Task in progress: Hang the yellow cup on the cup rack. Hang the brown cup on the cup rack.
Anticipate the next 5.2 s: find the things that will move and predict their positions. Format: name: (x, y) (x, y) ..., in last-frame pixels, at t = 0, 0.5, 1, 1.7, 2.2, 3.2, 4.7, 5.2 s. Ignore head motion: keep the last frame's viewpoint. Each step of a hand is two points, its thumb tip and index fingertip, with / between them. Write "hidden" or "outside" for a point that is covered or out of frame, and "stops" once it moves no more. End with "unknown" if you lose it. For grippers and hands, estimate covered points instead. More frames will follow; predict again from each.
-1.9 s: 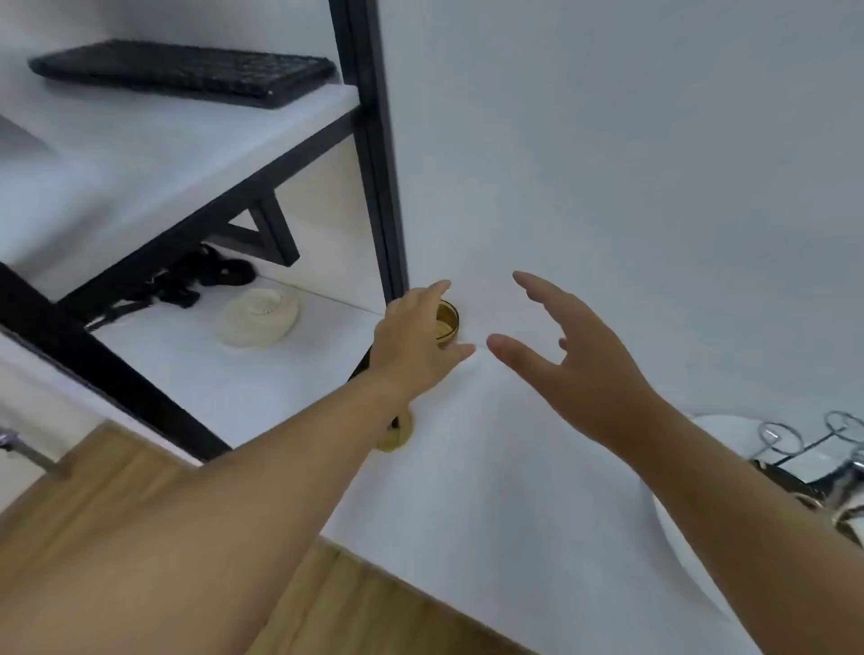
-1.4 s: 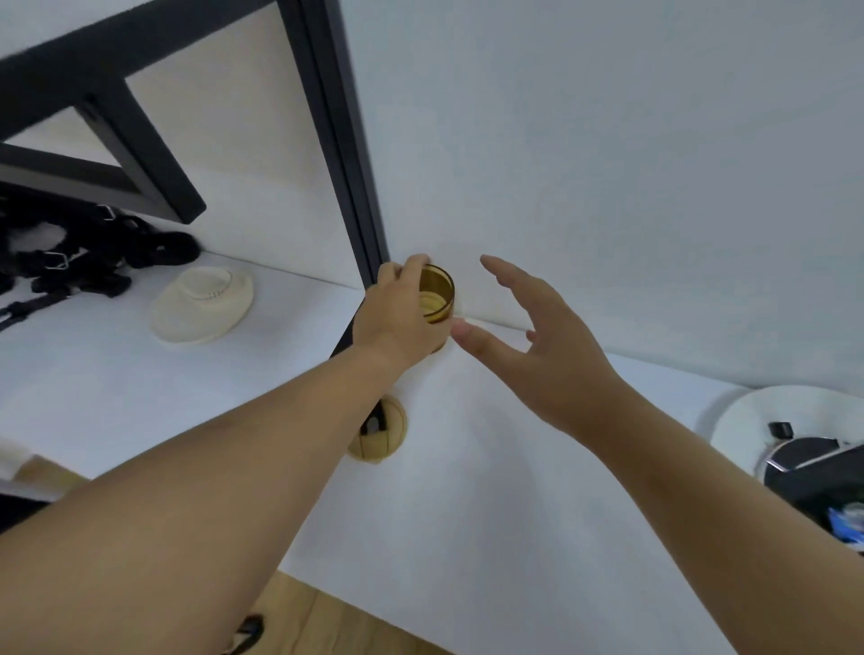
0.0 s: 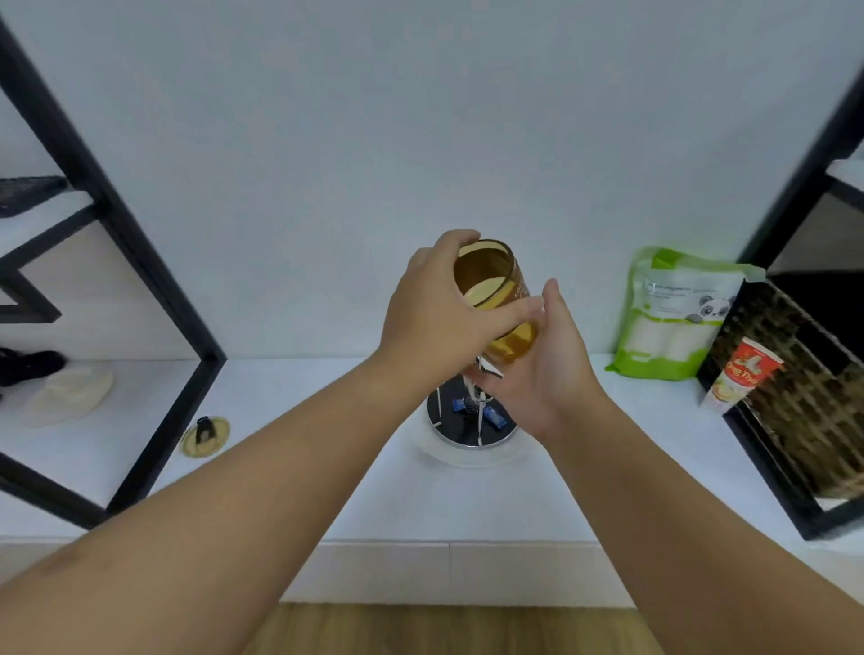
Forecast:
amber yellow cup with brown label: (495, 298) (550, 358) (533, 380) (480, 407) (477, 413) stops
left hand: (541, 299)/(483, 230) (487, 297)/(496, 293) (446, 377)/(439, 361) (445, 376)/(440, 362) (442, 376)/(439, 360) (444, 334)/(440, 315) unknown
right hand: (547, 282)/(495, 290) (592, 340)/(546, 349) (548, 356)/(563, 332) (468, 405)/(467, 350) (464, 407)/(463, 358) (481, 352)/(490, 316) unknown

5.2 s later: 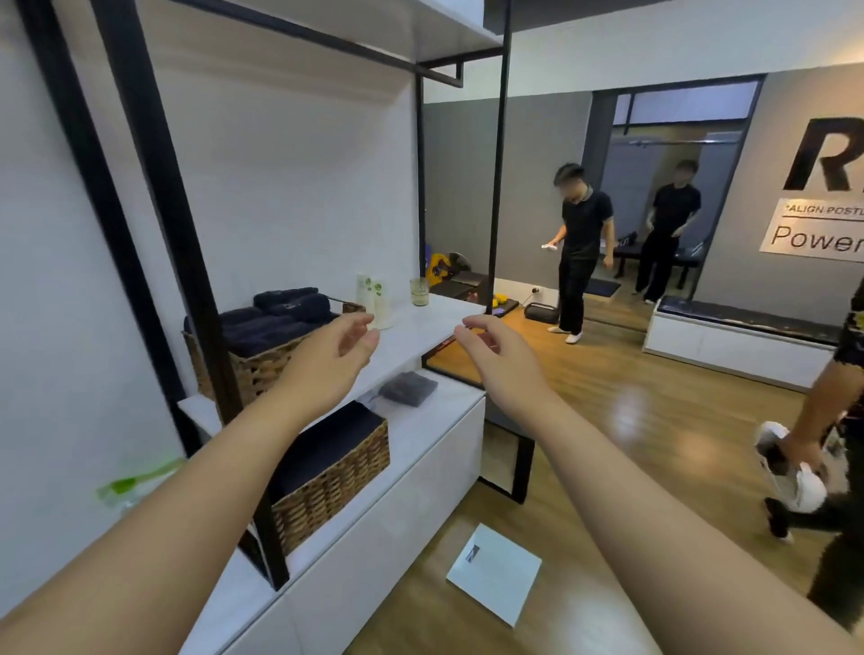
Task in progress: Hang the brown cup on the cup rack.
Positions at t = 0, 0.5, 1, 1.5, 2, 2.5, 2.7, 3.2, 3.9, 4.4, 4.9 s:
pale brown ridged glass cup: (420, 290) (420, 290) (420, 290) (420, 290) (420, 290) (422, 288) (422, 288) (443, 250) (465, 226) (408, 246) (212, 364)
left hand: (375, 332)/(375, 314) (422, 290)/(422, 284) (437, 268)/(433, 264) (448, 275)/(435, 265) (439, 273)/(415, 264) (434, 284)/(416, 272) (434, 281)/(416, 270) (457, 241)/(436, 226) (498, 206)/(467, 185) (454, 225)/(408, 185) (136, 405)/(65, 396)
right hand: (460, 324)/(462, 315) (467, 288)/(469, 287) (477, 258)/(477, 260) (467, 265)/(468, 259) (444, 267)/(446, 258) (437, 268)/(440, 260) (439, 267)/(442, 261) (458, 244)/(456, 251) (484, 217)/(461, 222) (453, 254)/(401, 248) (255, 389)/(214, 354)

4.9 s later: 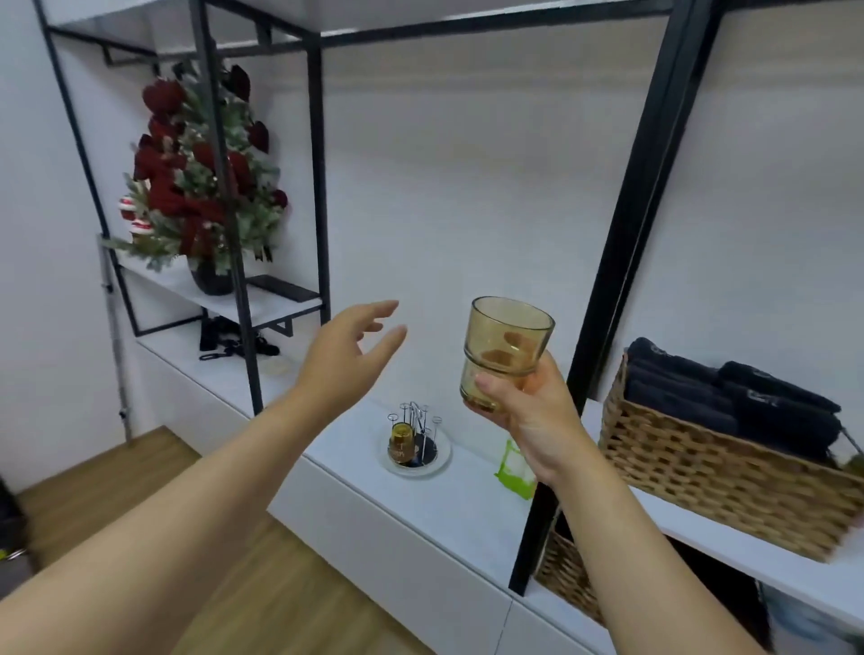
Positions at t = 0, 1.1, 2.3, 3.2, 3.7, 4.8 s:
amber yellow cup with brown label: (401, 442) (401, 442) (406, 438) (394, 427) (392, 426) (387, 420)
pale brown ridged glass cup: (504, 354) (436, 317) (442, 429) (429, 431) (435, 433) (402, 429)
left hand: (402, 328)/(398, 304) (381, 332)/(384, 316) (409, 438)/(406, 422) (397, 425)/(400, 410) (396, 424)/(400, 410) (394, 418)/(399, 408)
right hand: (473, 382)/(494, 343) (411, 327)/(438, 313) (417, 429)/(441, 425) (417, 431)/(434, 423) (429, 431)/(437, 430) (395, 431)/(409, 409)

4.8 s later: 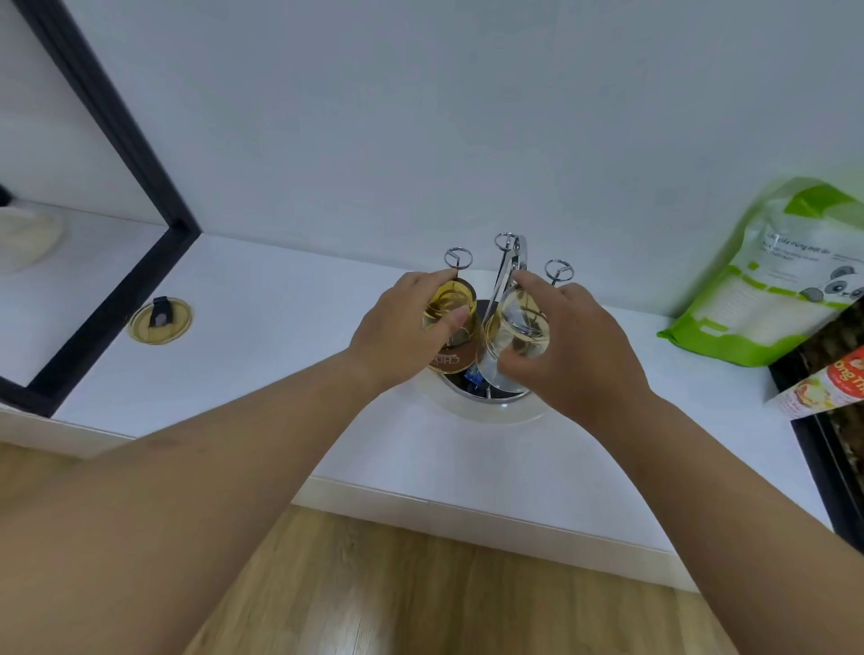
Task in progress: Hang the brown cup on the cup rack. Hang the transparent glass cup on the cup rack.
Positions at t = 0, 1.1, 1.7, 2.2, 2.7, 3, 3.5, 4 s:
pale brown ridged glass cup: (517, 338) (501, 359) (500, 357) (500, 359) (526, 360) (526, 360) (526, 360) hidden
left hand: (463, 306)/(452, 269) (462, 305)/(446, 267) (461, 310)/(445, 271) (461, 310)/(442, 271) (465, 229)/(461, 202) unknown
right hand: (504, 352)/(516, 269) (492, 364)/(498, 292) (491, 363)/(498, 295) (479, 368)/(500, 290) (512, 308)/(551, 203) outside unknown

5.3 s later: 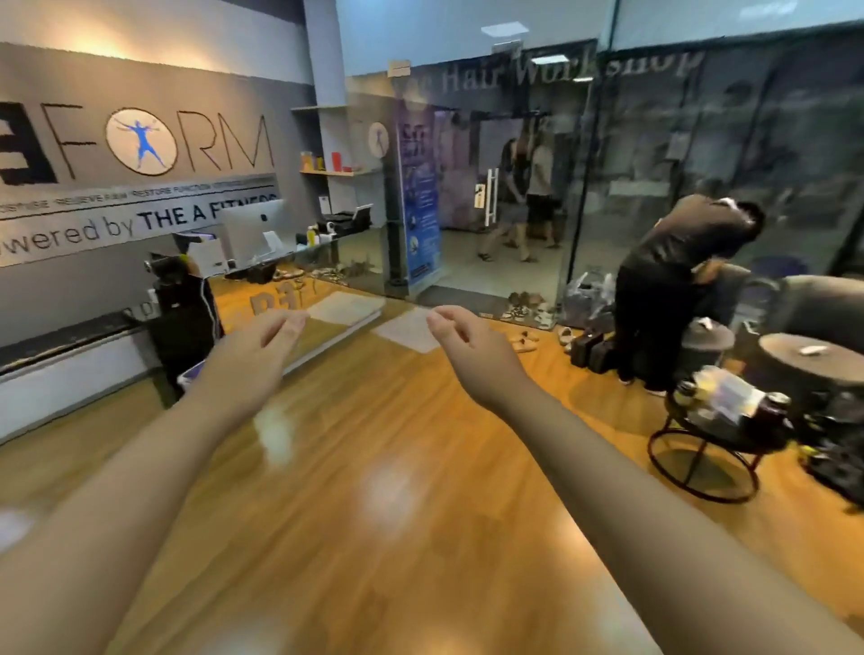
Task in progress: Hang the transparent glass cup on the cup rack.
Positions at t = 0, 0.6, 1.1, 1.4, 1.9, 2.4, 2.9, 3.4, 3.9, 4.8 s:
tall transparent glass cup: hidden hidden (709, 412) (709, 412) (709, 412) (709, 412) (709, 412) (717, 413) (725, 397) (815, 267)
left hand: (299, 312)/(313, 324) (496, 279)/(501, 281) (583, 275)/(587, 270) (632, 265)/(638, 261) (695, 265)/(699, 262) (721, 309)/(724, 307) (722, 383)/(724, 379) (722, 407)/(729, 396) (727, 390)/(736, 382) (816, 251)/(834, 241)
right hand: (433, 312)/(429, 312) (568, 289)/(575, 291) (623, 282)/(635, 286) (665, 269)/(674, 276) (722, 271)/(728, 276) (742, 303)/(748, 311) (738, 350)/(745, 359) (730, 377)/(742, 381) (735, 368)/(752, 370) (781, 267)/(842, 252)

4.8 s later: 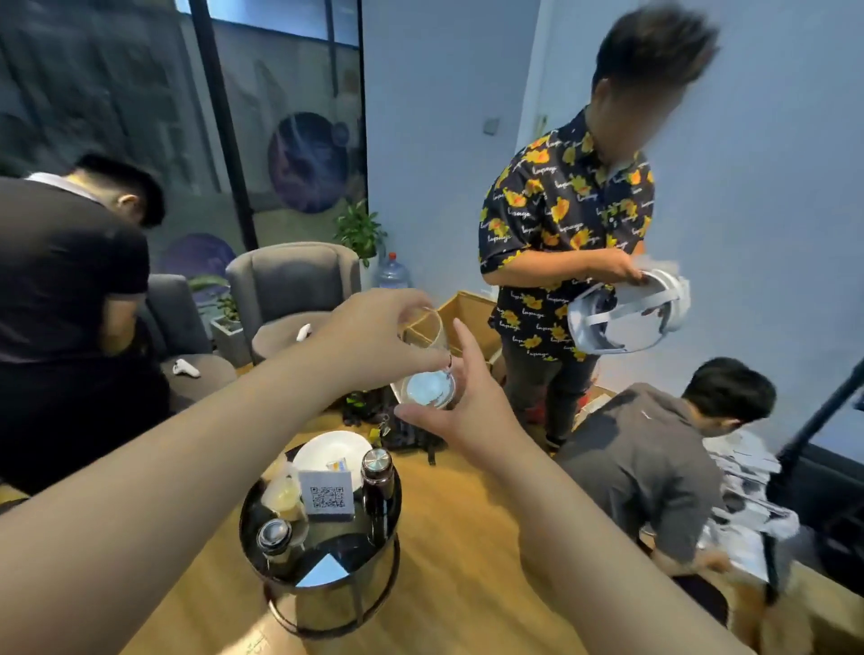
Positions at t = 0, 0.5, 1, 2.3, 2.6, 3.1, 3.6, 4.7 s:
tall transparent glass cup: (421, 359) outside hidden hidden hidden hidden hidden hidden
right hand: (397, 412)/(456, 318) outside unknown

